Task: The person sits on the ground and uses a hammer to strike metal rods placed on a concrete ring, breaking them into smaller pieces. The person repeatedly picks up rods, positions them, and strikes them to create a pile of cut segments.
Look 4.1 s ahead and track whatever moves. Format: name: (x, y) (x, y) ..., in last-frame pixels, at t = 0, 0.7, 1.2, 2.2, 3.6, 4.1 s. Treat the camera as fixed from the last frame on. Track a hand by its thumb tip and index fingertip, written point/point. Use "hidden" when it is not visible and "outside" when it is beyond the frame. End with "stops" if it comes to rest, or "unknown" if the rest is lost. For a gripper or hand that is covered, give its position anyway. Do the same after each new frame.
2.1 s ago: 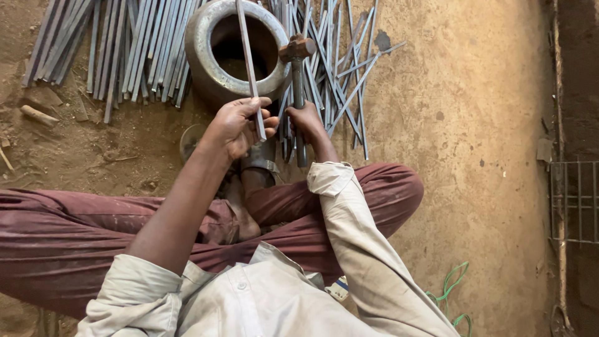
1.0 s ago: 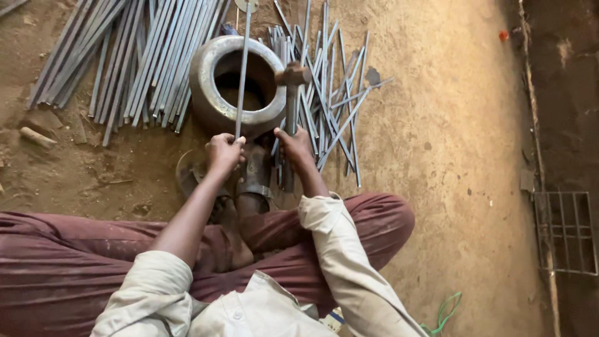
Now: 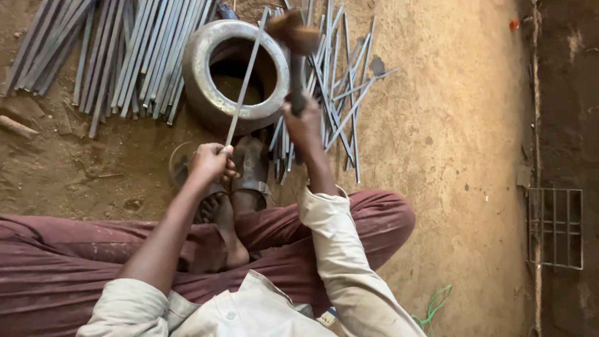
hammer with metal handle: (298, 73) (262, 94) (301, 111) (295, 114) (289, 111) (292, 117)
thin grey metal rod: (246, 82) (229, 105) (233, 121) (243, 99) (238, 95) (249, 90)
left hand: (231, 148)/(233, 159) (215, 167)/(218, 179) (217, 169)/(227, 171) (235, 160)/(240, 168) (229, 134)/(236, 141) (245, 114)/(256, 124)
right hand: (284, 109)/(288, 102) (269, 114)/(271, 109) (286, 132)/(291, 135) (280, 130)/(286, 133) (279, 129)/(291, 125) (277, 136)/(284, 137)

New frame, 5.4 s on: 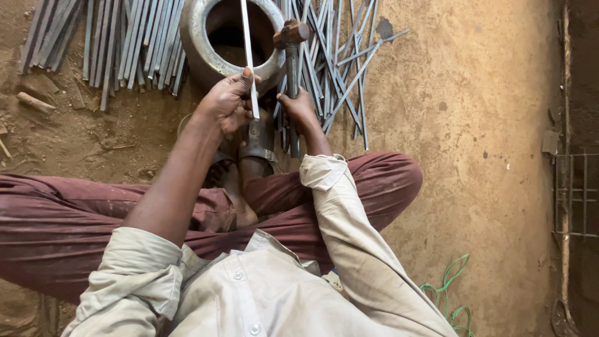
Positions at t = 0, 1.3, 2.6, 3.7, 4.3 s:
hammer with metal handle: (292, 73) (354, 111) (326, 114) outside (319, 31)
thin grey metal rod: (248, 47) (266, 41) (246, 63) (244, 67) (241, 65)
left hand: (248, 68)/(256, 82) (256, 107)/(250, 102) (245, 131)/(245, 117) (238, 135)/(247, 146) (237, 129)/(244, 143)
right hand: (278, 95)/(284, 93) (350, 108)/(344, 106) (321, 115)/(315, 114) (332, 36)/(341, 25) (297, 59)/(304, 60)

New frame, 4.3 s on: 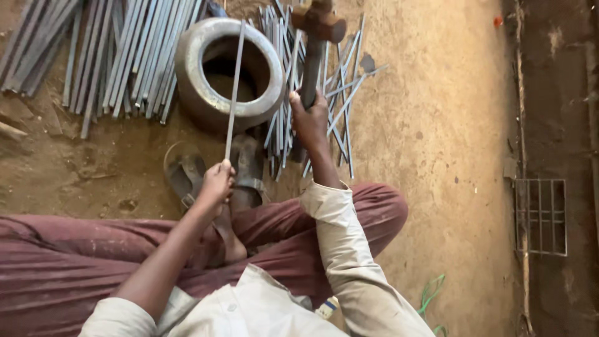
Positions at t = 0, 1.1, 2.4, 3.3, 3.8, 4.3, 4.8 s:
hammer with metal handle: (313, 67) (279, 120) (264, 125) (263, 128) (261, 134) (263, 132) (267, 135)
thin grey metal rod: (234, 95) (234, 90) (321, 50) hidden hidden hidden hidden
left hand: (228, 158)/(234, 171) (224, 152)/(228, 156) (325, 126)/(311, 111) (82, 115)/(58, 102) (74, 68)/(51, 54) (110, 51)/(86, 48) (81, 41)/(52, 12)
right hand: (291, 93)/(297, 93) (263, 136)/(270, 133) (245, 140)/(252, 139) (246, 143)/(252, 140) (243, 147)/(249, 146) (244, 145)/(250, 145) (248, 147)/(253, 148)

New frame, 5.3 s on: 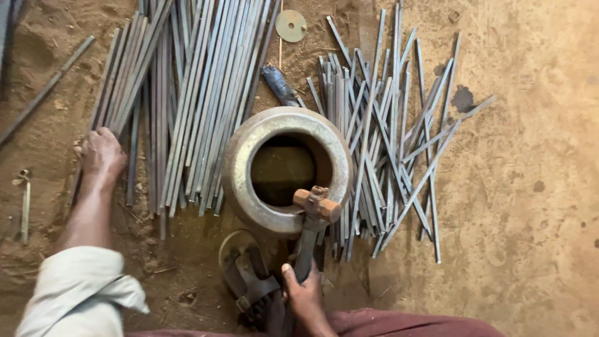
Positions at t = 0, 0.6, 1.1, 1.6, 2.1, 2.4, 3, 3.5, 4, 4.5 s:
hammer with metal handle: (307, 243) (310, 242) (307, 244) (312, 248) (308, 249) (302, 253) (303, 245) (303, 247) (350, 239) (322, 180)
thin brownish-grey metal rod: hidden (116, 103) (130, 103) (161, 160) (244, 231) (259, 212) (264, 196) (271, 210) (270, 213) (273, 207)
left hand: (113, 139)/(104, 134) (117, 155)/(96, 148) (120, 141)/(115, 147) (165, 194)/(171, 188) (254, 280)/(250, 255) (267, 261)/(267, 235) (260, 250)/(267, 246) (273, 279)/(276, 281) (261, 268)/(270, 285) (266, 262)/(277, 276)
right hand: (286, 266)/(292, 259) (288, 264)/(296, 257) (286, 260)/(291, 256) (291, 263)/(299, 259) (287, 270)/(293, 263) (297, 268)/(290, 262) (305, 258)/(293, 252) (304, 260)/(293, 252) (330, 268)/(333, 253) (313, 205)/(324, 190)

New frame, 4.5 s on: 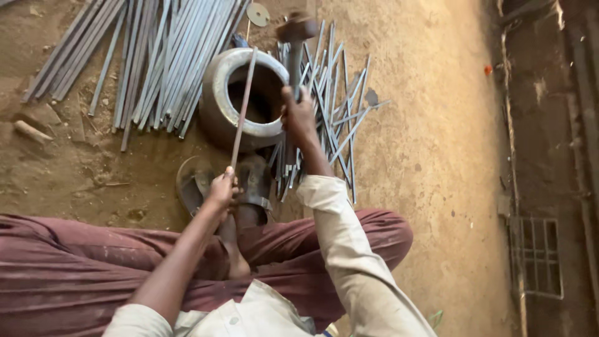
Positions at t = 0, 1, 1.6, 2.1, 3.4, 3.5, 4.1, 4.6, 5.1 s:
hammer with metal handle: (295, 70) (335, 49) (262, 65) (305, 144) (365, 132) (382, 136) (365, 133) (329, 142) (325, 138)
thin brownish-grey metal rod: (242, 114) (242, 103) (239, 106) (247, 118) (259, 94) (260, 89) (256, 91) (261, 93) (261, 92)
left hand: (229, 163)/(235, 179) (238, 164)/(234, 181) (239, 166)/(236, 181) (241, 167)/(245, 171) (215, 151)/(216, 133) (215, 151)/(216, 133) (210, 151)/(210, 135) (233, 149)/(230, 144) (235, 154)/(235, 155)
right hand: (287, 86)/(292, 85) (316, 73)/(321, 65) (270, 83)/(284, 80) (296, 139)/(302, 140) (318, 117)/(314, 116) (322, 116)/(316, 114) (310, 112)/(307, 115) (301, 121)/(301, 131) (301, 130)/(301, 140)

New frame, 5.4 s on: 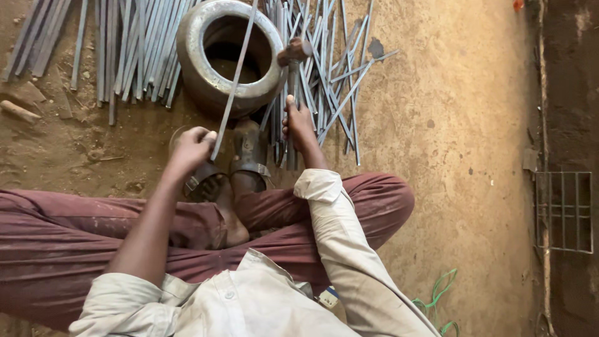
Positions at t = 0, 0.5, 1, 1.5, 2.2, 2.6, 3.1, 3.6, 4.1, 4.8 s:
hammer with metal handle: (293, 89) (319, 143) (338, 52) (363, 58) (330, 117) (316, 122) (316, 122) (316, 122) (316, 122) (324, 114)
thin brownish-grey metal rod: (237, 75) (239, 65) (240, 70) (240, 70) (240, 70) (240, 70) (240, 70) (240, 70) (240, 70) (240, 86)
left hand: (212, 133)/(210, 134) (277, 131)/(271, 137) (328, 175)/(328, 142) (362, 183)/(360, 180) (354, 202)/(365, 195) (368, 184)/(397, 166) (374, 159)/(408, 137) (413, 189)/(437, 175) outside (156, 114)/(152, 122)
right hand: (289, 97)/(286, 109) (325, 148)/(307, 154) (357, 35)/(356, 47) (365, 62)/(364, 69) (320, 121)/(328, 120) (332, 74)/(340, 67) outside unknown

